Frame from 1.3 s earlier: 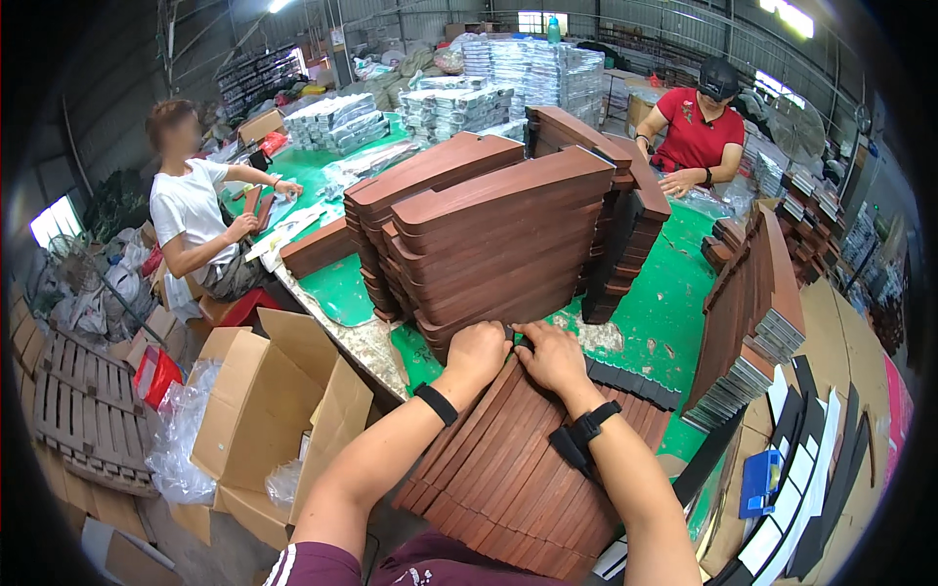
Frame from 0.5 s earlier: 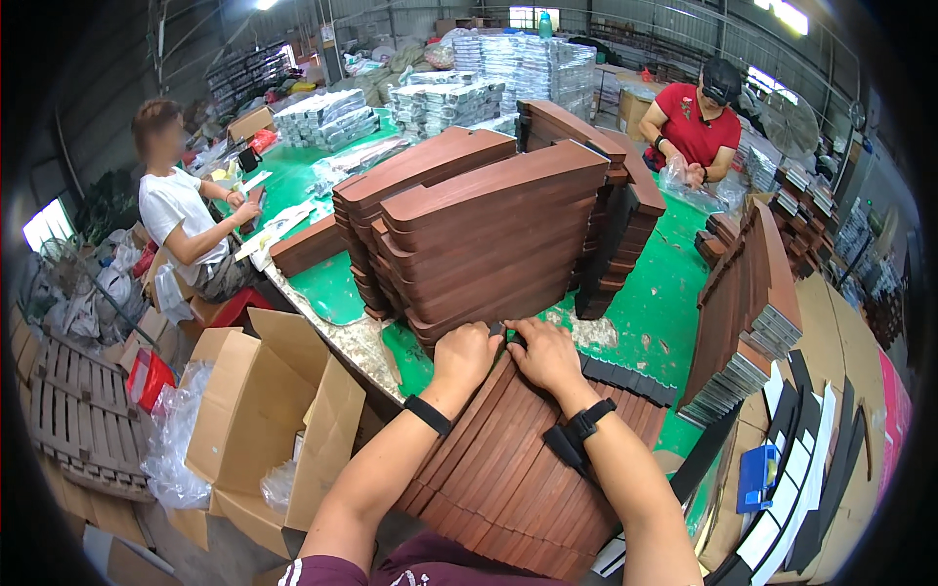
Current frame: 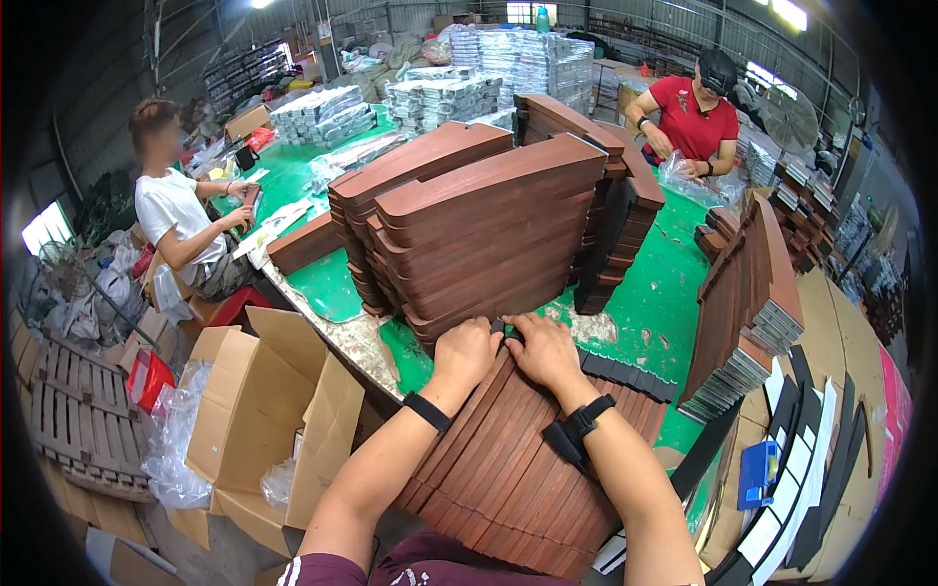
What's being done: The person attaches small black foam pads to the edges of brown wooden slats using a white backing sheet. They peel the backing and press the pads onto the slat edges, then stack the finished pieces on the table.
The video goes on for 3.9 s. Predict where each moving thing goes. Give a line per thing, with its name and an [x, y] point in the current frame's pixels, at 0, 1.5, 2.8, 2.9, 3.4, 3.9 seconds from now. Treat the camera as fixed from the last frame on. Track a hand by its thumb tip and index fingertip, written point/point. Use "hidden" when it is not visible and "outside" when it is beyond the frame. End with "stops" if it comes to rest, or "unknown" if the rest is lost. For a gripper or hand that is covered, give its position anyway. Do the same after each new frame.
row of brown wooden slats with black foam ends: [520, 459] [520, 456] [525, 459] [534, 458] [544, 450] [543, 452]
left hand: [499, 337]/[484, 334] [497, 338]/[485, 335] [394, 507]/[376, 461] [404, 511]/[393, 465] [426, 487]/[412, 450] [427, 502]/[411, 463]
right hand: [511, 341]/[508, 319] [508, 344]/[500, 318] [532, 429]/[524, 371] [554, 482]/[552, 424] [550, 543]/[602, 504] [534, 562]/[564, 534]

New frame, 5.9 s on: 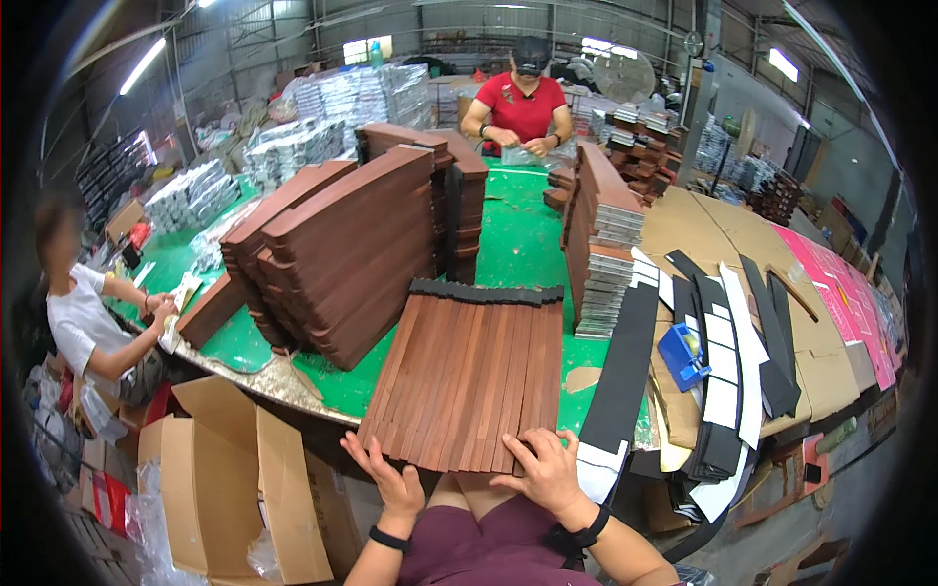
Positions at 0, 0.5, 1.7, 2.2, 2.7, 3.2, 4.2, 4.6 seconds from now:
left hand: [413, 467]/[370, 435] [444, 457]/[402, 427] [282, 500]/[255, 443] [460, 538]/[455, 509] [461, 504]/[463, 495] [487, 541]/[486, 537] [506, 541]/[501, 541] [514, 544]/[512, 542]
right hand: [493, 483]/[509, 439] [492, 488]/[503, 440] [577, 478]/[615, 446] [588, 474]/[622, 449] [590, 482]/[632, 460] [614, 493]/[649, 468] [735, 408]/[753, 394] [726, 402]/[748, 384]

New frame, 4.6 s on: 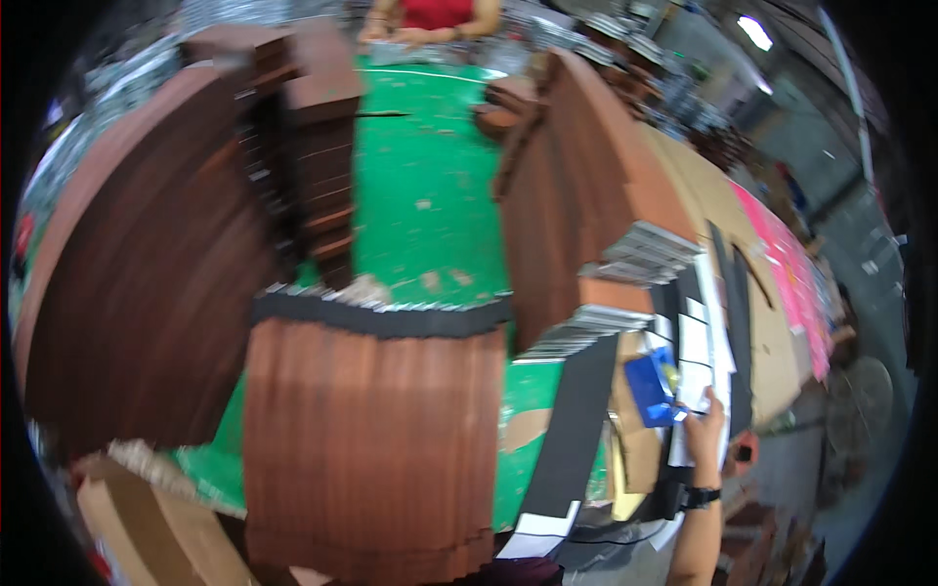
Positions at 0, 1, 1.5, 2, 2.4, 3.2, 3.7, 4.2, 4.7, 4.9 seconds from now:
row of brown wooden slats with black foam ends: [374, 439] [374, 439] [374, 439] [374, 439] [374, 439] [374, 439] [374, 439] [362, 428] [365, 428] [359, 424]
black foam pad strip with white backing: [695, 366] [556, 569] outside outside outside outside outside outside [332, 585] [338, 573]
left hand: [450, 547]/[447, 539] [213, 495]/[214, 461] [222, 513]/[254, 478] outside/[227, 571] outside outside outside/[298, 574] [316, 560]/[280, 531] stops
right hand: [682, 411]/[708, 392] outside outside outside unknown

